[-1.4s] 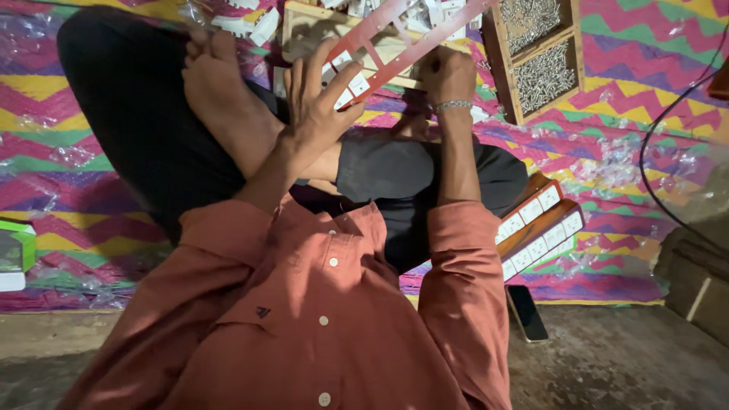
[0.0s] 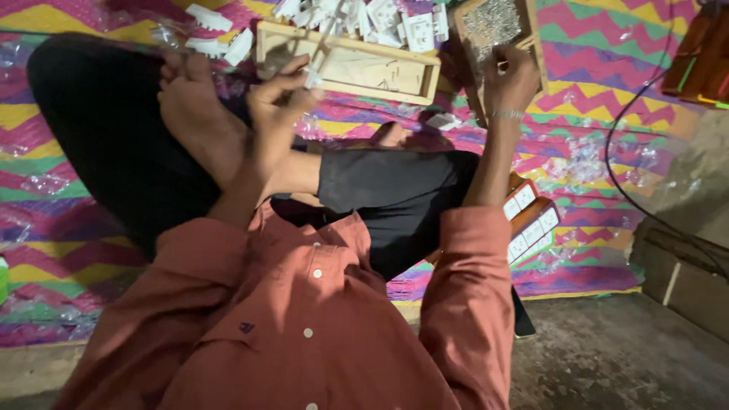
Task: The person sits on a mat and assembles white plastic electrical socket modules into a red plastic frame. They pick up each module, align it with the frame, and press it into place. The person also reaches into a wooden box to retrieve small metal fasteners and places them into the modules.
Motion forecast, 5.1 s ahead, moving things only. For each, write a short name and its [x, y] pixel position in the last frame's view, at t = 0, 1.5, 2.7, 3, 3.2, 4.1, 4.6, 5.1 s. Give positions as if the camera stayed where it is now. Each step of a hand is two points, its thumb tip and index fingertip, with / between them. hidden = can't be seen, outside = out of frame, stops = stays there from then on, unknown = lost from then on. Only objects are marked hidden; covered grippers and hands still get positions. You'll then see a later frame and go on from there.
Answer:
red plastic socket frame: [327, 36] [375, 14] [383, 5] [377, 6] [378, 7] [395, 13] stops
left hand: [314, 92]/[310, 77] [323, 78]/[326, 67] [333, 78]/[335, 67] [326, 74]/[327, 63] [326, 74]/[329, 66] [338, 84]/[337, 73] [337, 85]/[340, 75] [341, 86]/[344, 78]
right hand: [490, 55]/[494, 50] [351, 72]/[351, 66] [345, 64]/[349, 60] [342, 71]/[346, 58] [343, 72]/[351, 56] [363, 70]/[360, 63] [358, 71]/[358, 66] [360, 68]/[362, 69]

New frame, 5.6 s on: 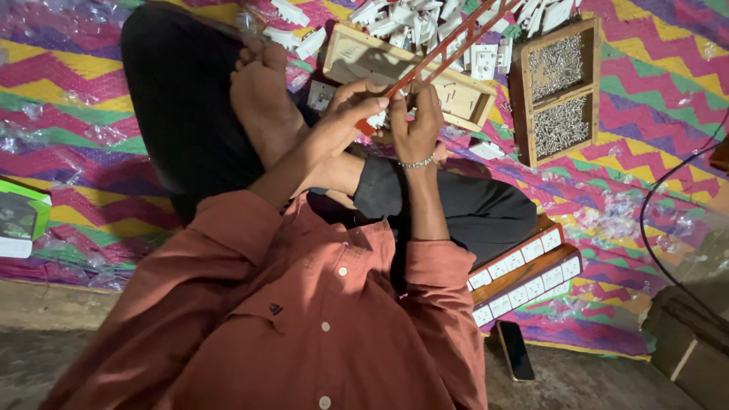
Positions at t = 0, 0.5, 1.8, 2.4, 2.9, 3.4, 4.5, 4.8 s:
red plastic socket frame: [442, 57] [423, 66] [417, 22] [453, 111] [450, 78] [379, 40] [466, 72] [471, 75]
white socket module: hidden hidden [496, 53] [415, 124] [401, 106] [365, 62] [412, 103] [415, 105]
left hand: [381, 104]/[385, 95] [384, 133]/[389, 85] [379, 113]/[362, 46] [383, 149]/[411, 102] [386, 140]/[391, 83] [375, 100]/[350, 48] [396, 138]/[402, 89] [396, 134]/[409, 89]
right hand: [402, 95]/[409, 88] [407, 100]/[406, 104] [515, 44]/[516, 38] [417, 109]/[422, 102] [502, 90]/[502, 83] [456, 97]/[460, 91] [458, 102]/[460, 102] [429, 98]/[434, 95]

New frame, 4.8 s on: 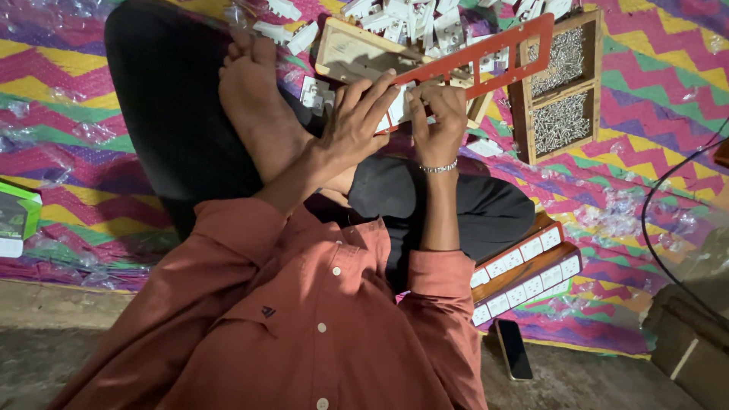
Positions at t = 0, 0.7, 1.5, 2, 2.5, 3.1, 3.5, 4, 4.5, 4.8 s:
red plastic socket frame: [458, 73] [451, 80] [401, 42] [360, 40] [367, 33] [473, 47] [479, 60] [475, 72] [464, 71] [463, 69]
white socket module: [401, 104] [398, 108] [375, 74] [356, 63] [358, 60] [404, 83] [412, 96] [405, 107] [400, 104] [400, 102]
left hand: [383, 133]/[394, 88] [379, 136]/[396, 92] [372, 113]/[360, 51] [346, 102]/[356, 64] [343, 100]/[365, 60] [390, 110]/[409, 63] [396, 122]/[414, 79] [390, 137]/[398, 93] [382, 131]/[394, 98] [384, 123]/[388, 110]
right hand: [414, 96]/[419, 93] [412, 97]/[419, 99] [510, 101]/[505, 100] [510, 91]/[509, 91] [557, 81]/[555, 83] [548, 60]/[551, 56] [573, 62]/[568, 61] [502, 98]/[484, 108] [406, 95]/[435, 78] [408, 93]/[430, 74]

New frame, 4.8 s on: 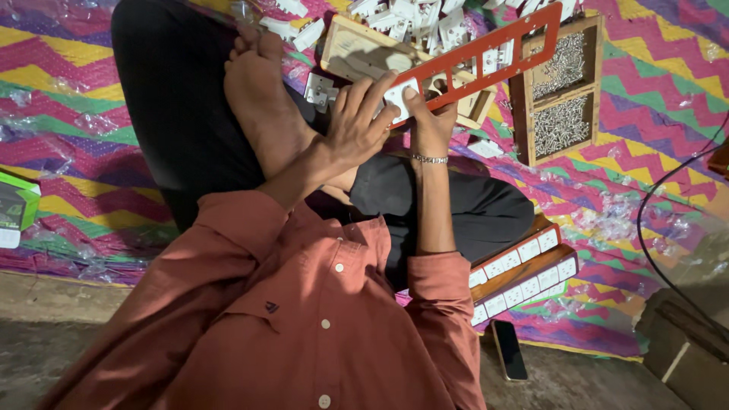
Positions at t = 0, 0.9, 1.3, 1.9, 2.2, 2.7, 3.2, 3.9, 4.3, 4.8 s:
red plastic socket frame: [465, 68] [433, 45] [378, 42] [406, 55] [416, 63] stops
white socket module: [402, 100] [389, 78] [372, 59] [392, 80] [398, 89] stops
left hand: [387, 120]/[390, 107] [383, 112]/[378, 60] [353, 92]/[381, 65] [365, 105]/[396, 95] [368, 108]/[396, 95] [366, 112]/[397, 97] [371, 116]/[399, 97] [373, 111]/[399, 89] [371, 115]/[402, 95] [372, 115]/[400, 99]
right hand: [410, 91]/[432, 73] [461, 94]/[452, 83] [439, 93]/[434, 93] [424, 94]/[426, 87] [416, 95]/[421, 83] [412, 95]/[419, 89] [415, 97]/[419, 93] [420, 97]/[425, 91] [417, 93]/[420, 93] [420, 92]/[421, 97]

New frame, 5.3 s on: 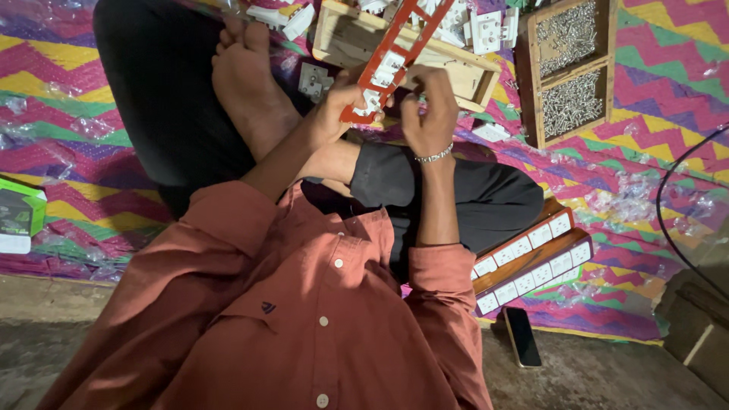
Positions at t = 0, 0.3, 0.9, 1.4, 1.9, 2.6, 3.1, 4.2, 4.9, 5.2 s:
red plastic socket frame: [402, 39] [405, 40] [405, 43] [401, 42] [392, 51] [417, 33] [442, 44] [405, 17] outside [404, 2]
white socket module: [388, 68] [389, 72] [389, 73] [387, 70] [382, 73] [374, 66] [388, 75] [369, 54] [369, 55] [370, 61]
left hand: [361, 101]/[394, 79] [363, 101]/[394, 83] [361, 104]/[389, 84] [355, 102]/[383, 82] [358, 103]/[381, 83] [367, 104]/[369, 60] [376, 107]/[388, 74] [364, 94]/[380, 64] [356, 87]/[364, 47] [353, 84]/[362, 47]
right hand: [415, 93]/[415, 78] [416, 96]/[414, 80] [413, 97]/[415, 76] [408, 95]/[415, 70] [394, 100]/[397, 87] [473, 84]/[478, 79] [421, 88]/[424, 88] [535, 54]/[538, 48] [537, 17]/[545, 14] [559, 20]/[562, 20]

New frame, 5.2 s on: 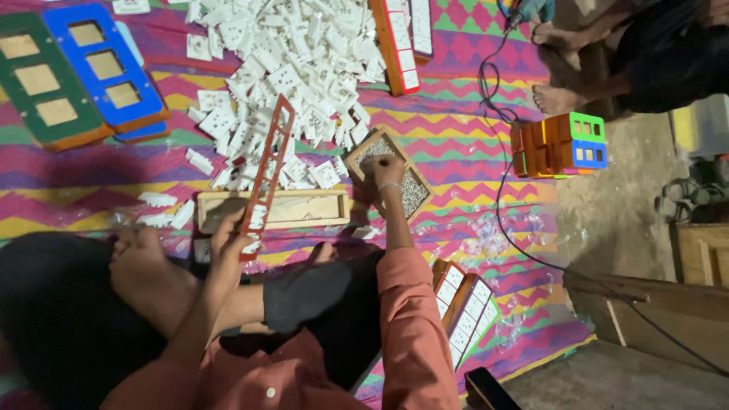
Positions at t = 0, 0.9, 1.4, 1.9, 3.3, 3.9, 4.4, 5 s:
red plastic socket frame: [268, 173] [293, 192] [291, 185] [295, 184] [299, 191] [300, 182] [286, 190] [260, 186]
white socket module: [257, 216] [269, 236] [268, 235] [269, 233] [274, 232] [273, 231] [263, 225] [250, 218]
left hand: [250, 237]/[248, 210] [260, 245]/[267, 223] [261, 245]/[263, 223] [265, 242]/[267, 222] [269, 240]/[271, 229] [267, 243]/[268, 231] [265, 247]/[268, 227] [259, 237]/[228, 197]
right hand: [372, 151]/[374, 150] [279, 224]/[276, 218] [274, 224]/[273, 216] [274, 218]/[279, 215] [288, 214]/[284, 215] [284, 217]/[283, 215] [277, 217]/[279, 208] [296, 207]/[295, 203]

